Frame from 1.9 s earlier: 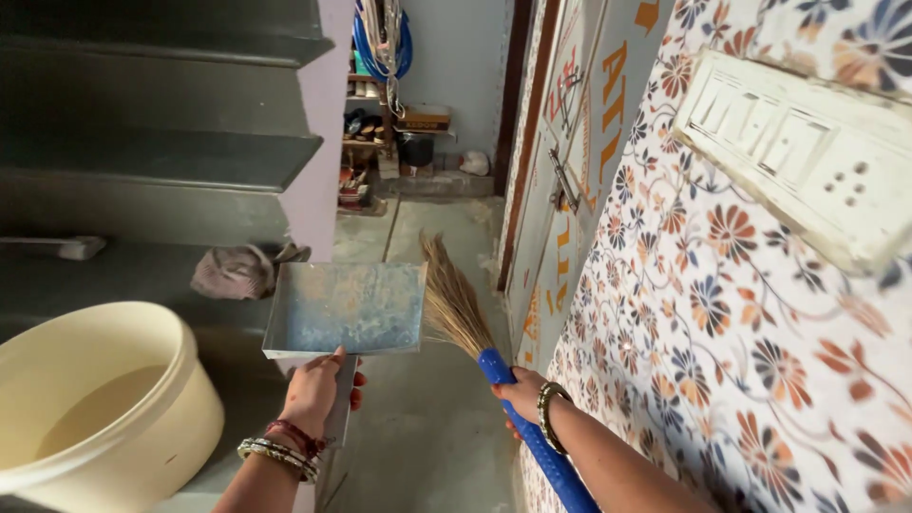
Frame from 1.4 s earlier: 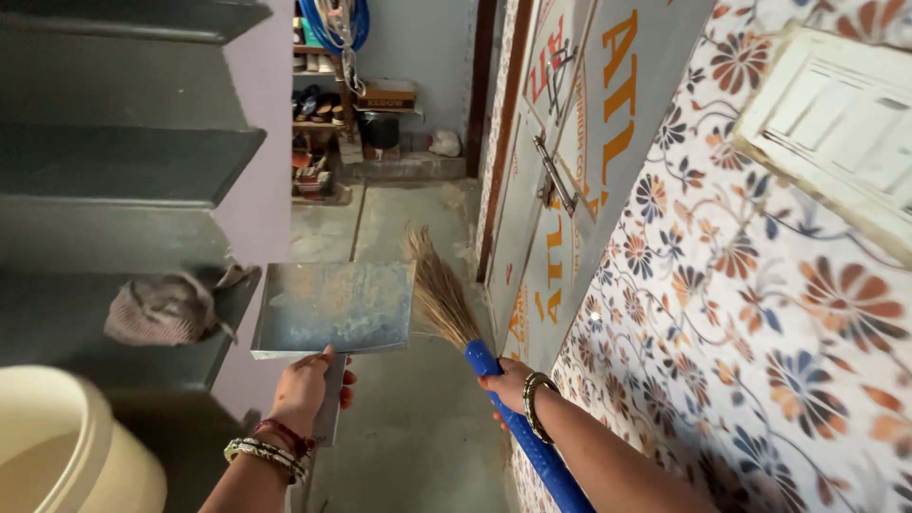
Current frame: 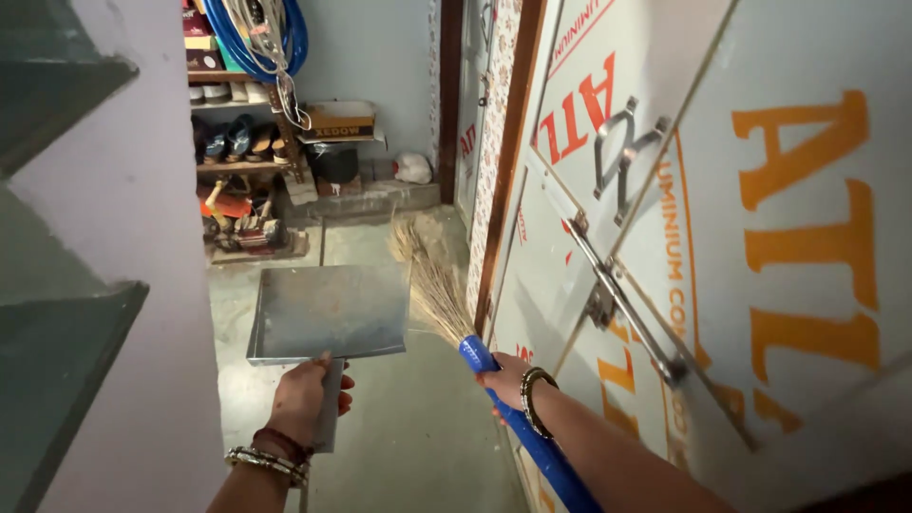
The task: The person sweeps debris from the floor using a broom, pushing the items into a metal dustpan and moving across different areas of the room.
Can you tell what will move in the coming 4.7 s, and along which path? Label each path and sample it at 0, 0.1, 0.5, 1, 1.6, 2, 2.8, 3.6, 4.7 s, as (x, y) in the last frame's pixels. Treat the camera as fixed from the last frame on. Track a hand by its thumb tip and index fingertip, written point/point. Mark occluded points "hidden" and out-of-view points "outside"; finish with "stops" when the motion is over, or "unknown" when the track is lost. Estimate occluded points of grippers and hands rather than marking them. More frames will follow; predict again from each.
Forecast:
metal dustpan: (329, 318) (332, 308) (329, 286) (312, 227) (289, 189) (283, 169) (236, 163) (199, 162) (177, 168)
grass broom with blue handle: (477, 353) (475, 337) (462, 310) (426, 251) (394, 207) (383, 172) (332, 156) (298, 145) (253, 152)
left hand: (323, 356)/(342, 371) (325, 344)/(344, 359) (326, 316)/(344, 331) (310, 251)/(324, 264) (290, 209)/(302, 221) (289, 189)/(301, 200) (247, 182)/(257, 190) (213, 179)/(224, 187) (205, 180)/(216, 186)
right hand: (477, 378)/(481, 374) (476, 361)/(480, 357) (466, 328)/(468, 329) (427, 266)/(430, 264) (395, 218)/(398, 217) (388, 181)/(389, 183) (343, 164)/(340, 162) (312, 150)/(311, 152) (270, 154)/(265, 156)

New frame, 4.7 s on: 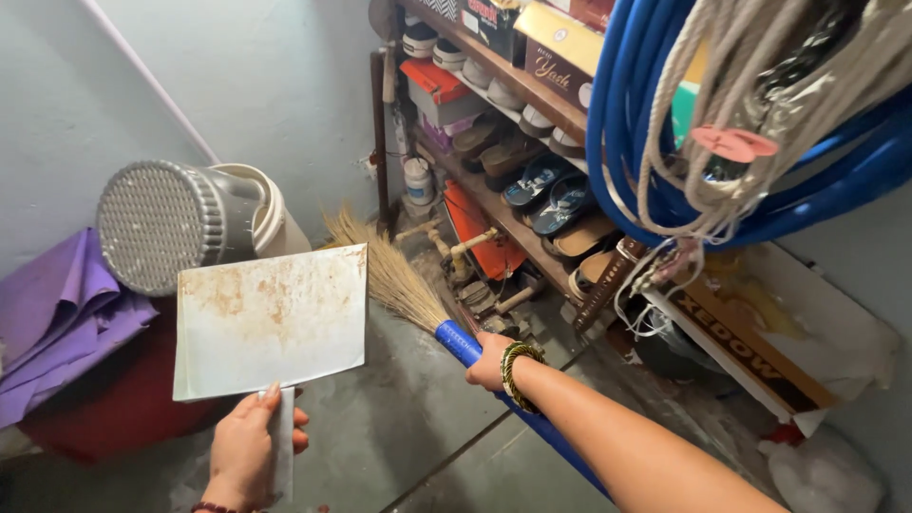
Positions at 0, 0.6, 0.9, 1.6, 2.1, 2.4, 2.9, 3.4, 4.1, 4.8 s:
metal dustpan: (274, 328) (277, 350) (274, 356) (318, 354) (327, 362) (318, 368) (310, 378) (299, 386) (317, 354) (303, 375)
grass broom with blue handle: (457, 341) (436, 334) (433, 328) (438, 318) (437, 373) (436, 381) (444, 367) (412, 419) (438, 321) (406, 378)
left hand: (273, 390)/(297, 398) (279, 400)/(295, 407) (279, 404)/(293, 410) (323, 391)/(335, 396) (332, 399)/(344, 404) (325, 404)/(336, 410) (317, 416)/(328, 421) (309, 425)/(321, 431) (325, 389)/(337, 393) (313, 409)/(326, 413)
right hand: (470, 377)/(476, 355) (444, 363)/(452, 347) (444, 352)/(448, 332) (446, 338)/(447, 313) (451, 391)/(441, 370) (455, 396)/(441, 371) (455, 386)/(452, 360) (432, 434)/(418, 410) (449, 346)/(449, 323) (424, 397)/(415, 372)

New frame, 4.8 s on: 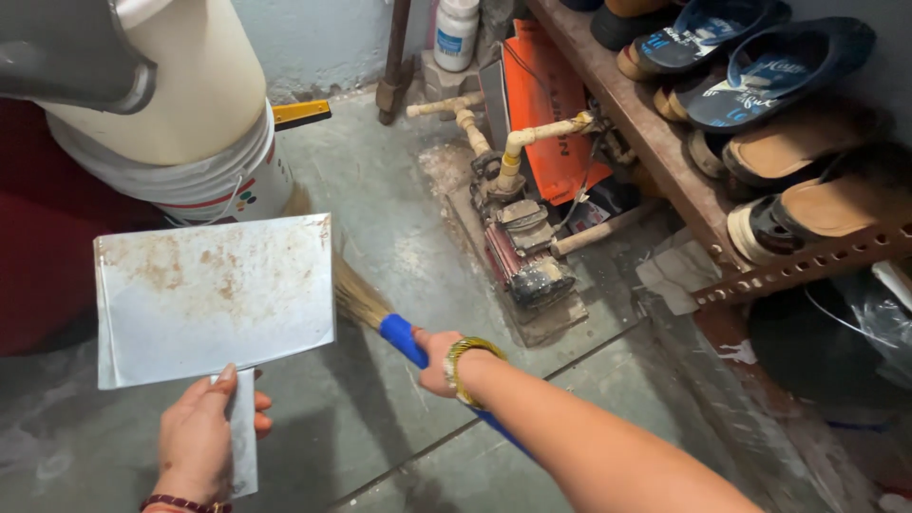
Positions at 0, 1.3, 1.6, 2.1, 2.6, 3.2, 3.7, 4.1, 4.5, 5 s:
metal dustpan: (217, 306) (24, 484) outside outside outside outside outside outside outside outside
grass broom with blue handle: (402, 336) (332, 422) (318, 484) outside outside outside outside outside outside outside
left hand: (228, 371)/(254, 377) outside outside outside outside outside outside outside outside outside
right hand: (430, 373)/(417, 327) (363, 474)/(348, 404) outside/(331, 461) outside/(244, 512) outside outside outside outside outside outside

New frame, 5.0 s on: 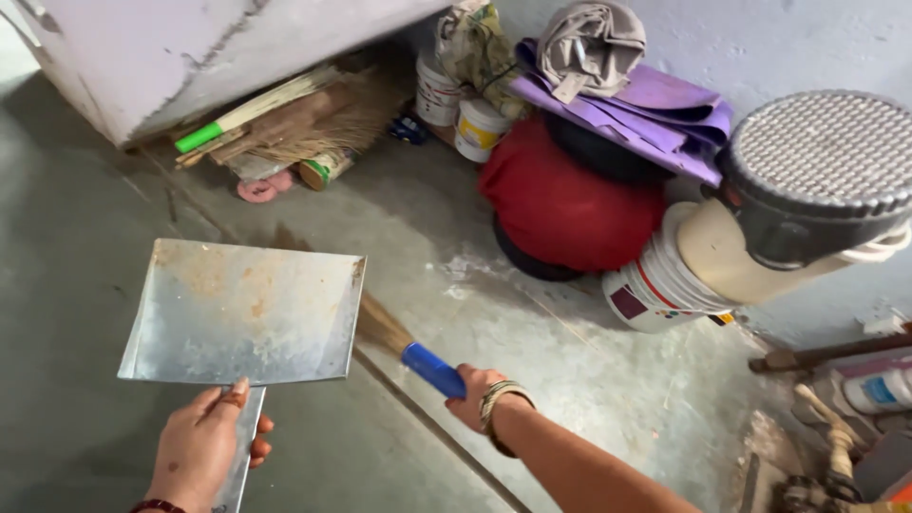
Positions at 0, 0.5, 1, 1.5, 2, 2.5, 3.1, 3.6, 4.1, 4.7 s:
metal dustpan: (245, 318) (218, 283) (277, 279) (304, 274) (319, 259) (335, 254) (300, 250) (319, 251) (319, 253) (323, 259)
grass broom with blue handle: (429, 366) (426, 334) (457, 342) (492, 303) (513, 318) (524, 281) (494, 261) (515, 269) (486, 229) (491, 240)
left hand: (243, 382)/(259, 400) (210, 347)/(227, 373) (274, 337)/(287, 353) (307, 318)/(311, 328) (315, 291)/(320, 300) (330, 287)/(337, 294) (302, 289)/(305, 295) (319, 286)/(321, 294) (319, 290)/(322, 295) (323, 293)/(325, 301)
right hand: (449, 407)/(458, 381) (453, 385)/(453, 345) (492, 384)/(483, 349) (501, 336)/(511, 306) (535, 348)/(530, 313) (535, 317)/(541, 282) (507, 276)/(512, 263) (534, 301)/(531, 269) (496, 242)/(502, 239) (518, 276)/(502, 236)

